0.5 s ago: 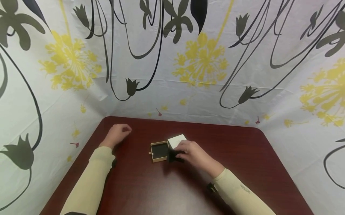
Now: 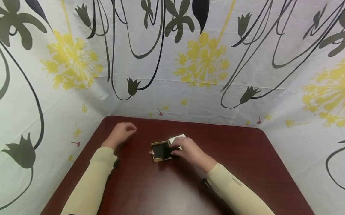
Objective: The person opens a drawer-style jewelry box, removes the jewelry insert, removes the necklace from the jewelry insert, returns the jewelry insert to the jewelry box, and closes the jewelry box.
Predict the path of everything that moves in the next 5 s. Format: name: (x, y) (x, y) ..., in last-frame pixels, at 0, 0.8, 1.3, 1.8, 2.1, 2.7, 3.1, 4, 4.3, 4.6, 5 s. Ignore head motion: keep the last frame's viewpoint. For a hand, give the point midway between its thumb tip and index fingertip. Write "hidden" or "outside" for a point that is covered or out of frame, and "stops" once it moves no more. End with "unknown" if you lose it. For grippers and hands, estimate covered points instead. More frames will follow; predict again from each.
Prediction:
black foam jewelry insert: (169, 152) (162, 149) (162, 149) (161, 150) (160, 151) (159, 152) (158, 152) (158, 152) (161, 151) stops
left hand: (138, 131) (139, 132) (139, 132) (138, 132) (139, 133) (138, 133) (138, 133) (140, 133) (142, 136) (144, 141) (150, 149)
right hand: (173, 151) (165, 146) (165, 146) (164, 148) (164, 149) (163, 152) (163, 154) (163, 153) (165, 147) (172, 146) (178, 148)

